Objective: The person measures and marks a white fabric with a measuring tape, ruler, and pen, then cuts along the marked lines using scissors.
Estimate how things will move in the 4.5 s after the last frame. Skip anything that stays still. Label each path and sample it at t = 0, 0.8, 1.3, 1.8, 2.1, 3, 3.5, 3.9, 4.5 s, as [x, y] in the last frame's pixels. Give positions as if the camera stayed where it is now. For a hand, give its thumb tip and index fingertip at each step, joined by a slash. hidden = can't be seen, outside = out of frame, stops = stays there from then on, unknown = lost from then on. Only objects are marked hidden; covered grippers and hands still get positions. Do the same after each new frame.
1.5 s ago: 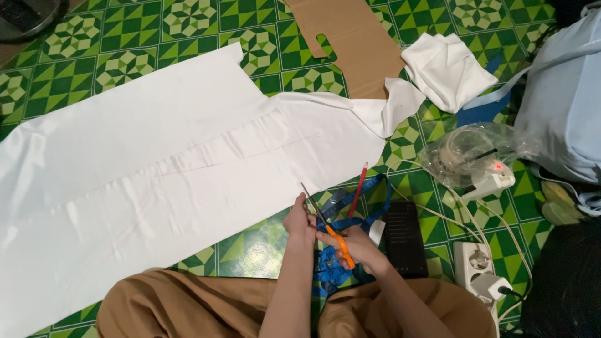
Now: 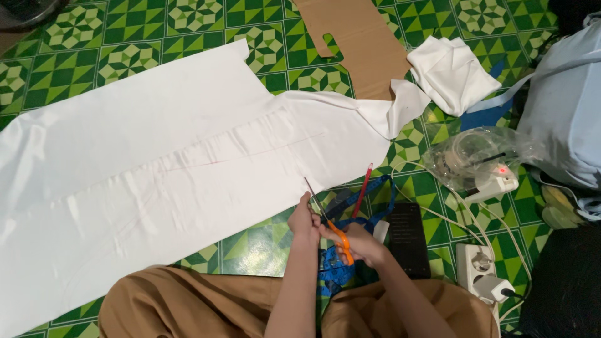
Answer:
orange-handled scissors: [332, 225] [325, 218] [324, 217] [322, 213] [322, 213] [320, 208] [317, 204] [316, 200] [313, 196]
right hand: [320, 227]/[342, 246] [313, 221]/[336, 240] [312, 222]/[332, 237] [310, 217]/[329, 232] [311, 217]/[329, 232] [308, 213]/[325, 230] [312, 212]/[324, 227] [313, 216]/[323, 224] [309, 206]/[318, 217]

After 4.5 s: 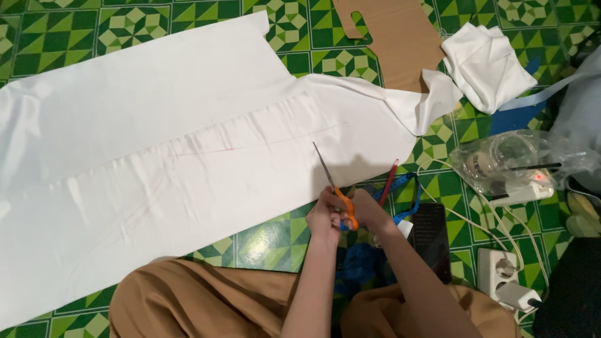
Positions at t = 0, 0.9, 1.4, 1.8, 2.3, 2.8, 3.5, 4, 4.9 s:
orange-handled scissors: [337, 191] [334, 182] [332, 179] [331, 175] [330, 172] [328, 168] [326, 161] [338, 157] [352, 126]
left hand: [325, 191]/[334, 190] [326, 189]/[335, 198] [329, 191]/[335, 198] [331, 191]/[333, 201] [331, 191]/[335, 199] [330, 192]/[335, 195] [332, 191]/[336, 196] [331, 191]/[338, 200] [327, 189]/[304, 162]
right hand: [333, 201]/[342, 213] [324, 189]/[337, 206] [320, 182]/[337, 202] [320, 177]/[338, 199] [319, 175]/[336, 196] [317, 170]/[334, 188] [315, 163]/[333, 181] [338, 161]/[354, 174] [362, 139]/[371, 131]

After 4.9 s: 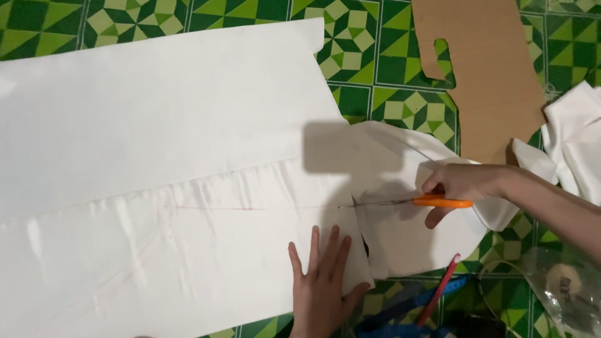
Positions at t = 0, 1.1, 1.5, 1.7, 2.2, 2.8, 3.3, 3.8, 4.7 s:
orange-handled scissors: [415, 201] [412, 198] [410, 198] [409, 198] [399, 202] [394, 206] [386, 208] [375, 209] [356, 213]
right hand: [428, 230]/[438, 214] [427, 229]/[436, 212] [425, 231]/[420, 210] [425, 230]/[422, 210] [415, 234]/[413, 214] [402, 235]/[405, 222] [395, 240]/[399, 223] [389, 242]/[396, 219] [365, 246]/[376, 221]

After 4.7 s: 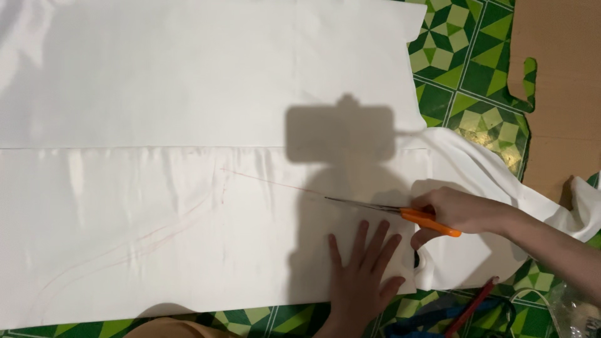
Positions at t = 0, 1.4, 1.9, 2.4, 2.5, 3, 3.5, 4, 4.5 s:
orange-handled scissors: [401, 212] [379, 209] [371, 206] [361, 202] [355, 201] [348, 198] [341, 198] [329, 195] [315, 190]
left hand: [403, 278]/[395, 234] [405, 281]/[396, 237] [406, 280]/[399, 237] [408, 280]/[400, 237] [409, 279]/[401, 237] [413, 281]/[402, 236] [413, 283]/[403, 235] stops
right hand: [410, 248]/[419, 224] [389, 236]/[400, 220] [381, 234]/[398, 222] [373, 225]/[381, 214] [371, 226]/[375, 210] [359, 224]/[377, 217] [348, 226]/[369, 221] [338, 222]/[366, 209] [325, 218]/[346, 212]

